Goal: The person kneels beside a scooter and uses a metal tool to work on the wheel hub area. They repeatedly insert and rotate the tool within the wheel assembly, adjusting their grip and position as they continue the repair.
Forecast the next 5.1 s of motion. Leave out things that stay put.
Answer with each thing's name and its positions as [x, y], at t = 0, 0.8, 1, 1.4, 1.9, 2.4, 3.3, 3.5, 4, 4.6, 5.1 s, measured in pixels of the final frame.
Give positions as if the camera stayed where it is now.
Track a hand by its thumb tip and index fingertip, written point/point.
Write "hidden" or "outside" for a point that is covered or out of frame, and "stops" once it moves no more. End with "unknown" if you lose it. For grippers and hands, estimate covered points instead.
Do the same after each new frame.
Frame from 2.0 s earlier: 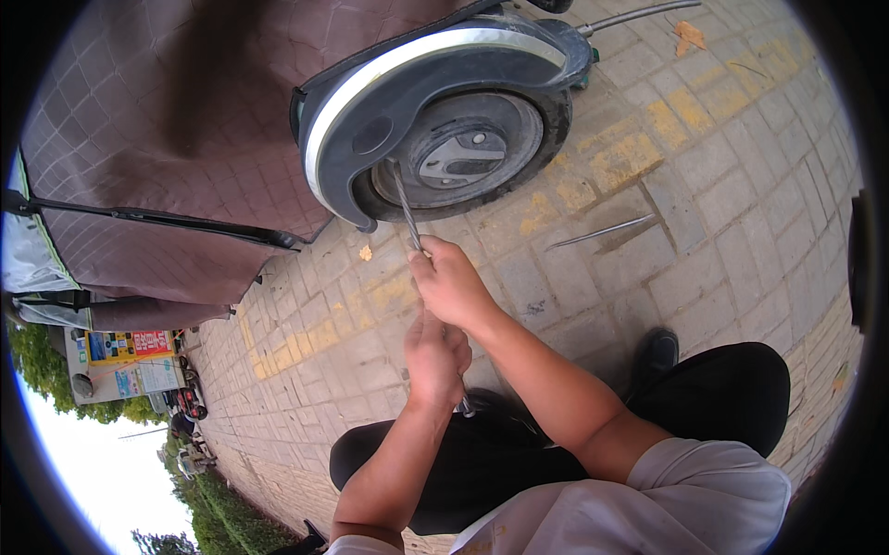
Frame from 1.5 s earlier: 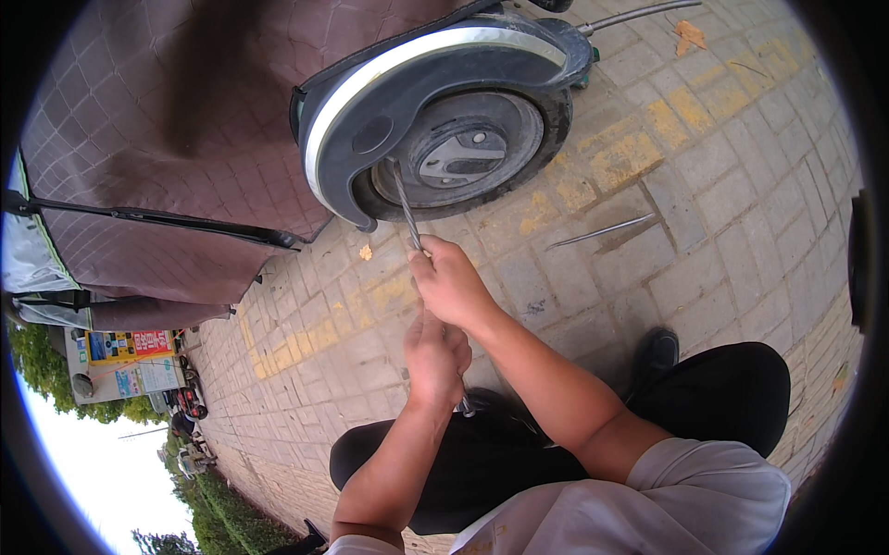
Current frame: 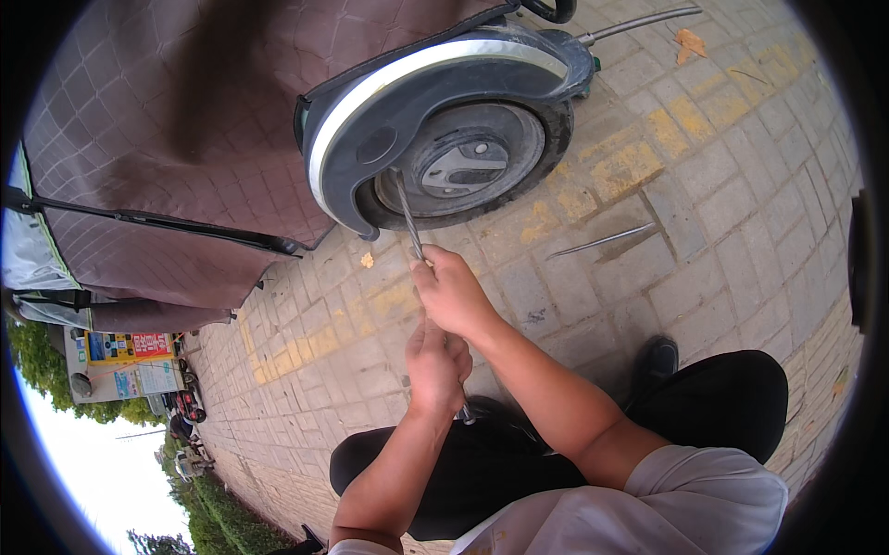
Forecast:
left hand: [434, 309]/[450, 321] [433, 309]/[450, 319] [434, 309]/[450, 320] [432, 309]/[448, 324] [431, 311]/[454, 321] [432, 310]/[453, 322] [428, 307]/[445, 333] [433, 307]/[451, 328] [395, 293]/[415, 294] [411, 259]/[422, 259] [408, 264]/[421, 264]
right hand: [415, 262]/[421, 276] [414, 261]/[421, 274] [415, 262]/[422, 275] [415, 263]/[421, 276] [413, 253]/[417, 260] [487, 177]/[498, 158] [413, 254]/[412, 216] [414, 252]/[412, 215] [417, 241]/[417, 212] stops

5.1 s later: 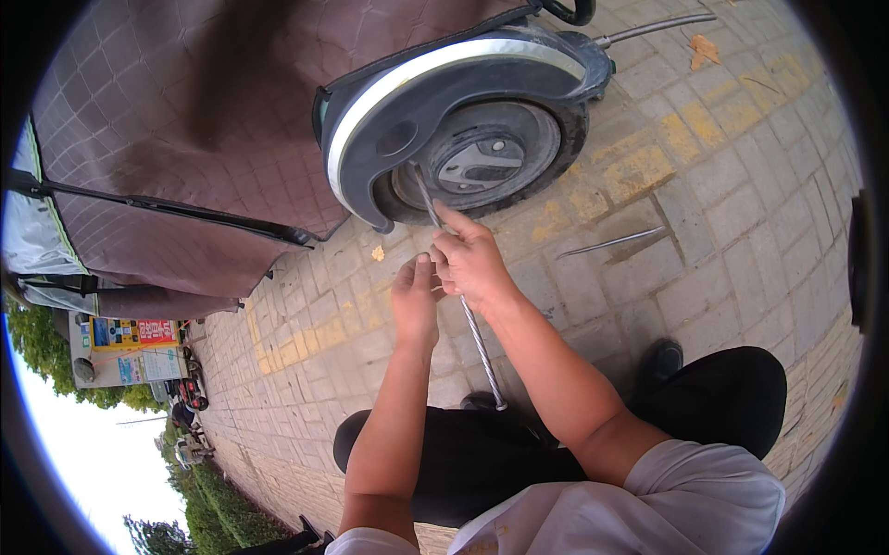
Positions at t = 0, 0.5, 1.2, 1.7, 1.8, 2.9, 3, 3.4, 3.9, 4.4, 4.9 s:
long metal tire lever: [457, 282] [457, 281] [456, 282] [457, 282] [457, 282] [457, 282] [457, 283] [457, 283] [457, 283] [476, 278] [479, 271]

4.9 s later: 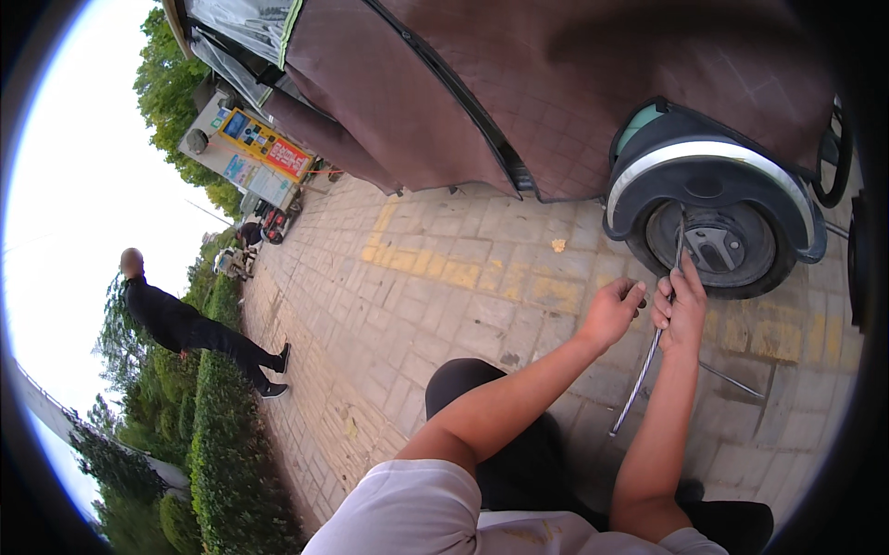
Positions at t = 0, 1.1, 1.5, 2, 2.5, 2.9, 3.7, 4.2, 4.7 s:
long metal tire lever: [661, 322] [658, 322] [644, 321] [644, 315] [655, 314] [646, 318] stops
left hand: [643, 284]/[642, 295] [631, 286]/[631, 294] [589, 306]/[590, 313] [594, 279]/[590, 285] [628, 242]/[620, 233] [631, 239]/[624, 227] [636, 248]/[628, 236] [638, 249]/[622, 234] [632, 257]/[615, 241]
right hand: [676, 272]/[679, 247] [672, 272]/[676, 247] [662, 272]/[664, 249] [651, 273]/[655, 250] [665, 278]/[670, 254] [665, 275]/[673, 250] [655, 277]/[668, 254] stops

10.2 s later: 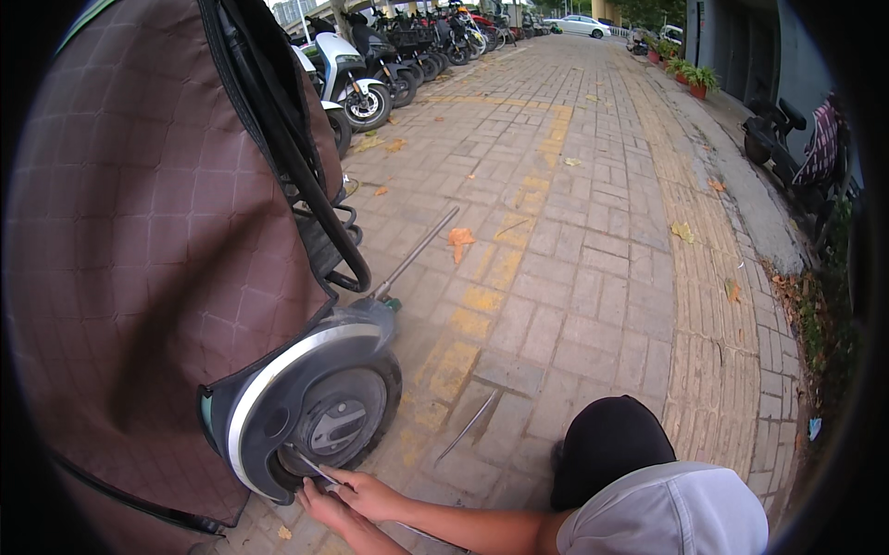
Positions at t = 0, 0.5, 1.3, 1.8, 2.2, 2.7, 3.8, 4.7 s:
long metal tire lever: [374, 509] [371, 509] [374, 500] [370, 499] [377, 502] [375, 502] [401, 510] [412, 502]
left hand: [303, 481]/[300, 478] [303, 480]/[304, 477] [312, 480]/[309, 479] [309, 477]/[308, 478] [311, 477]/[306, 479] [309, 475]/[303, 475] [322, 478]/[318, 480] [314, 479]/[289, 470]
right hand: [338, 488]/[318, 471] [337, 488]/[318, 472] [345, 487]/[330, 467] [344, 485]/[328, 466] [344, 482]/[328, 463] [342, 483]/[326, 464] [365, 494]/[354, 481] [377, 485]/[364, 471]

